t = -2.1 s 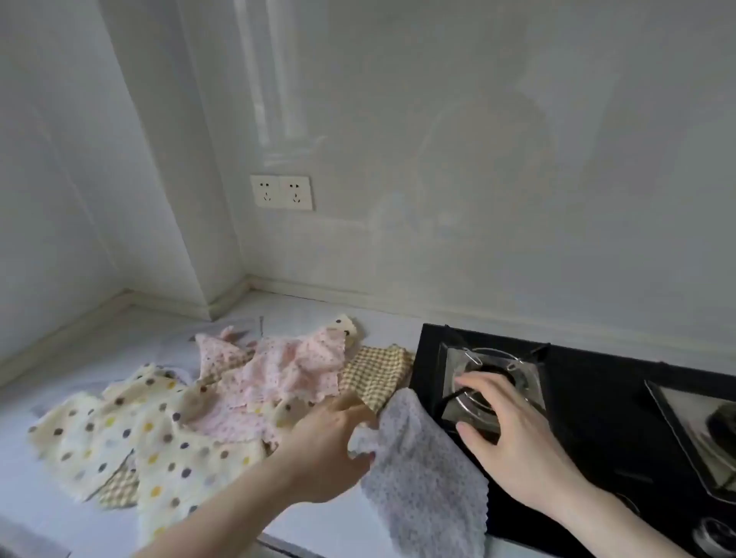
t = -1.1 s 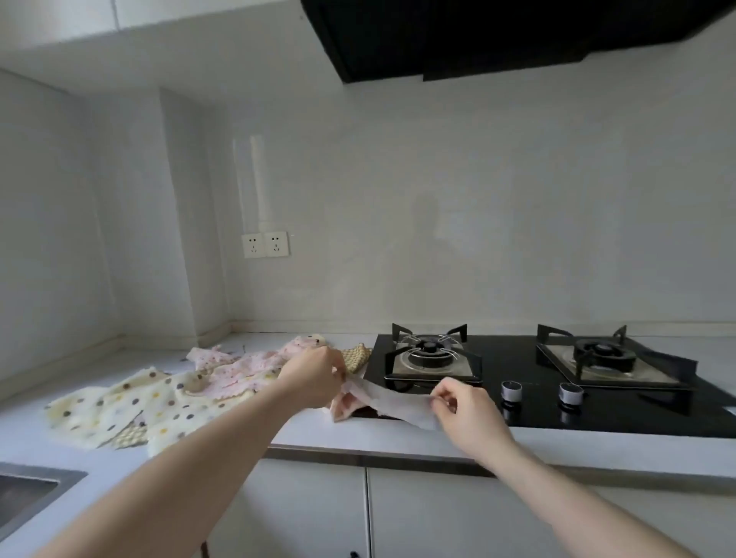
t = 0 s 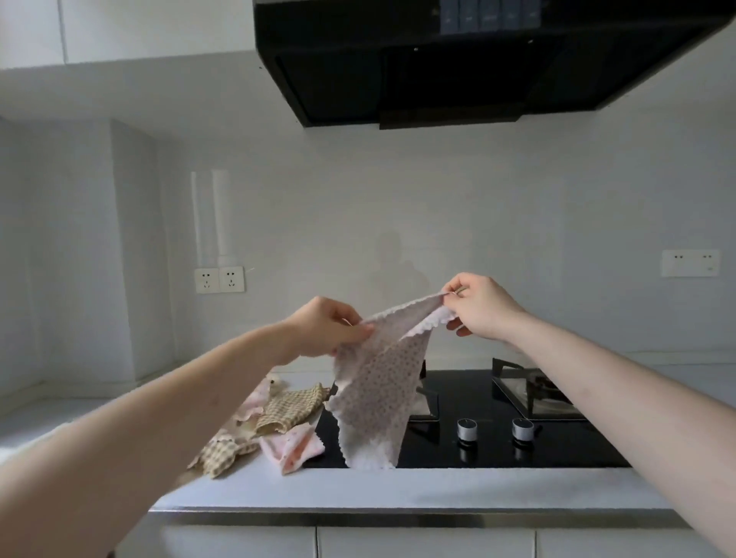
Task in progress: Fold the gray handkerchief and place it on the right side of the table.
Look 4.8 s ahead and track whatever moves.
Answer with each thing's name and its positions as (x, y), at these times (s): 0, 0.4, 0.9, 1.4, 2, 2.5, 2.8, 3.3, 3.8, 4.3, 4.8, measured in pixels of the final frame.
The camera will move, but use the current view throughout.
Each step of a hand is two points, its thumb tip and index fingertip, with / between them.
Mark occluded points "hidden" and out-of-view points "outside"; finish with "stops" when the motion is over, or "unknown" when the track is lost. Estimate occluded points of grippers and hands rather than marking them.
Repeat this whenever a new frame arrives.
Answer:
gray speckled handkerchief: (379, 385) (388, 428) (394, 444) (394, 438) (396, 464) (396, 470) (397, 470) (403, 463) (371, 472) (369, 468) (367, 462)
left hand: (375, 328)/(363, 336) (344, 362)/(352, 360) (347, 387)/(352, 385) (339, 381)/(350, 384) (348, 462)/(353, 459) (351, 436)/(345, 447) (353, 438)/(343, 439) (342, 448)/(340, 446) (329, 449)/(341, 447) (343, 446)/(342, 448) (336, 451)/(340, 428)
right hand: (448, 294)/(444, 301) (437, 331)/(432, 341) (431, 371)/(426, 380) (432, 376)/(429, 382) (452, 469)/(443, 475) (445, 454)/(443, 454) (436, 439)/(446, 436) (433, 424)/(440, 417) (362, 435)/(364, 421) (377, 448)/(387, 435) (382, 442)/(378, 431)

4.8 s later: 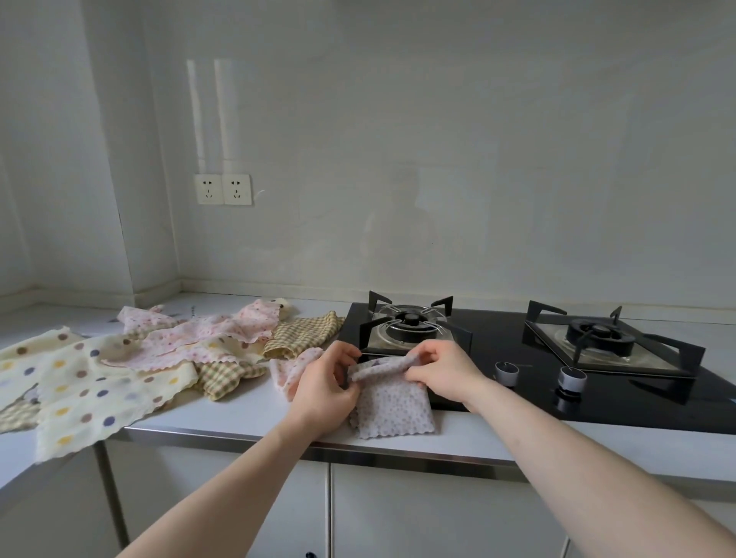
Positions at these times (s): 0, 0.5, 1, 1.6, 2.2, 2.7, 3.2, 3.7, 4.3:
gray speckled handkerchief: (391, 399) (397, 395) (403, 397) (403, 364) (682, 149) outside outside outside outside
left hand: (356, 384)/(362, 360) (361, 393)/(373, 385) (381, 396)/(370, 399) (373, 382)/(371, 379) (602, 214)/(598, 209) outside outside outside outside
right hand: (409, 380)/(406, 367) (430, 398)/(427, 396) (428, 391)/(437, 406) (426, 385)/(426, 376) (704, 231)/(703, 235) outside outside outside outside

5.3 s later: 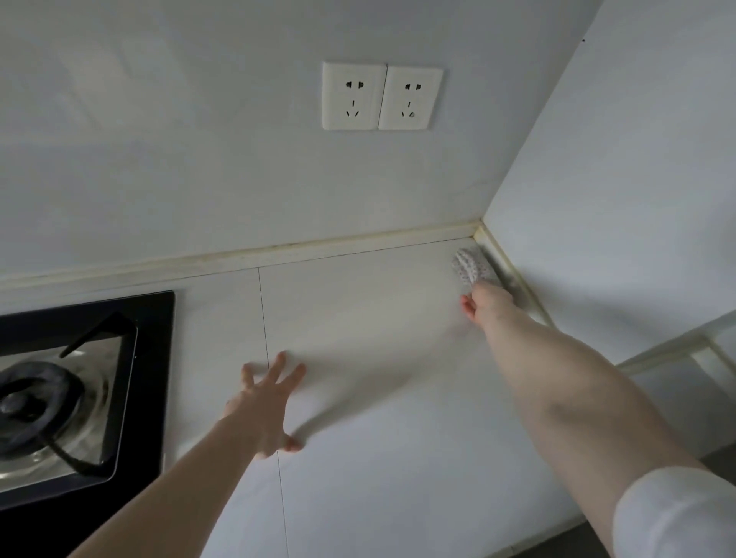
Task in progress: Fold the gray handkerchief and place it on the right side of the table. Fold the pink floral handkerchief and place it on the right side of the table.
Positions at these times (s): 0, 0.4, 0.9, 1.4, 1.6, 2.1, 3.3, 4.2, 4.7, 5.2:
left hand: (302, 445)/(301, 362) (283, 474)/(285, 411) outside unknown
right hand: (477, 291)/(474, 288) (433, 359)/(452, 354) outside/(183, 499) unknown

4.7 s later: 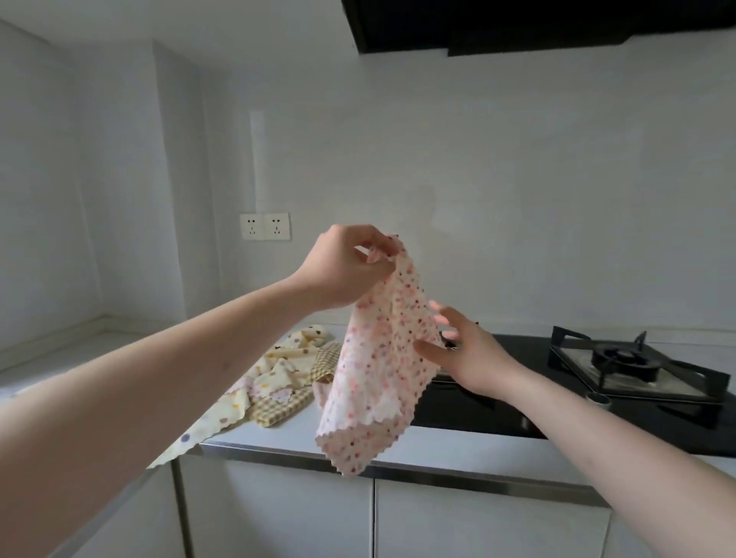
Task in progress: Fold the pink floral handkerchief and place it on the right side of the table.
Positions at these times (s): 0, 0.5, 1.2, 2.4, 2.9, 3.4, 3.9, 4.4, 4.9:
pink floral handkerchief: (377, 362) (418, 377) (454, 415) (444, 424) (440, 423) (444, 427) (443, 429) (450, 416) (417, 419)
left hand: (388, 262)/(396, 253) (374, 304)/(385, 286) (400, 330)/(397, 336) (395, 395)/(395, 398) (389, 429)/(384, 436) (402, 402)/(394, 377) (397, 404)/(388, 382) (386, 399)/(385, 389) (370, 393)/(382, 384)
right hand: (412, 336)/(428, 303) (459, 341)/(467, 353) (484, 351)/(494, 355) (502, 420)/(500, 417) (503, 456)/(507, 463) (493, 411)/(494, 397) (487, 408)/(500, 395) (486, 390)/(493, 390) (419, 380)/(425, 376)

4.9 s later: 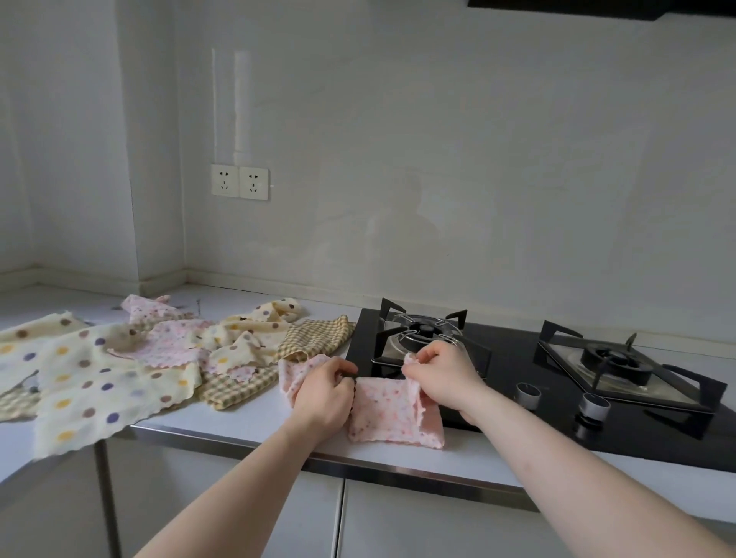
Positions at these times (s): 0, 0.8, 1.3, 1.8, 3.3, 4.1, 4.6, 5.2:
pink floral handkerchief: (393, 410) (386, 407) (387, 411) (388, 412) (388, 390) (396, 384) (394, 354) (615, 171)
left hand: (346, 378)/(361, 369) (352, 366)/(359, 363) (366, 386)/(366, 382) (364, 383)/(375, 378) (363, 386)/(365, 387) (377, 392)/(366, 356) (383, 371)/(379, 372) (557, 216)/(548, 228)
right hand: (405, 367)/(413, 363) (408, 374)/(418, 368) (403, 394)/(406, 386) (413, 392)/(407, 379) (420, 394)/(419, 405) (407, 404)/(409, 397) (403, 394)/(404, 384) (627, 227)/(630, 240)

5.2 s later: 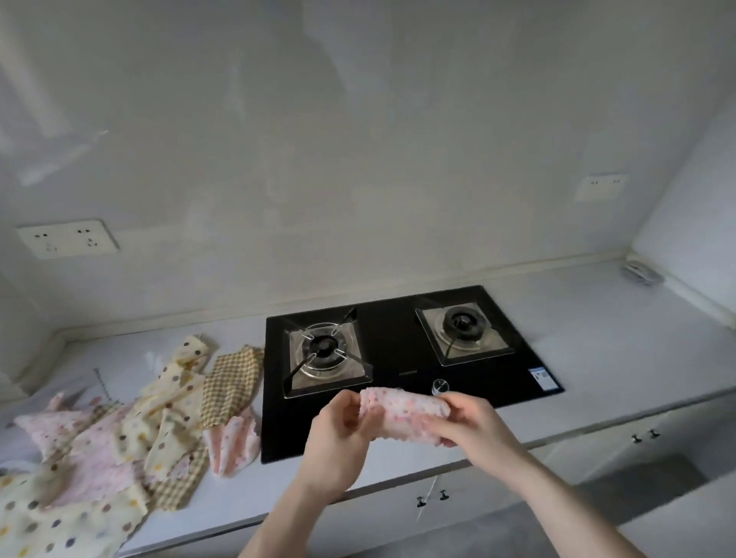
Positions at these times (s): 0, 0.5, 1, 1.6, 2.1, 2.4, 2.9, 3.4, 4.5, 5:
pink floral handkerchief: (403, 414) (635, 364) (666, 311) (668, 306) (702, 297) (707, 287) (693, 277) (699, 281) hidden hidden
left hand: (380, 407)/(375, 416) (583, 357)/(580, 367) (622, 301)/(612, 312) (607, 287)/(605, 287) (625, 277)/(622, 276) (622, 277)/(621, 276) (622, 274)/(621, 272) (604, 292)/(601, 291) (409, 534)/(397, 514) (276, 535)/(266, 512)
right hand: (418, 421)/(422, 423) (636, 380)/(640, 388) (661, 329)/(660, 340) (662, 333)/(662, 333) (688, 309)/(693, 316) (694, 303)/(705, 307) (693, 294)/(689, 298) (641, 301)/(650, 302) (445, 423)/(418, 397) (342, 428)/(320, 406)

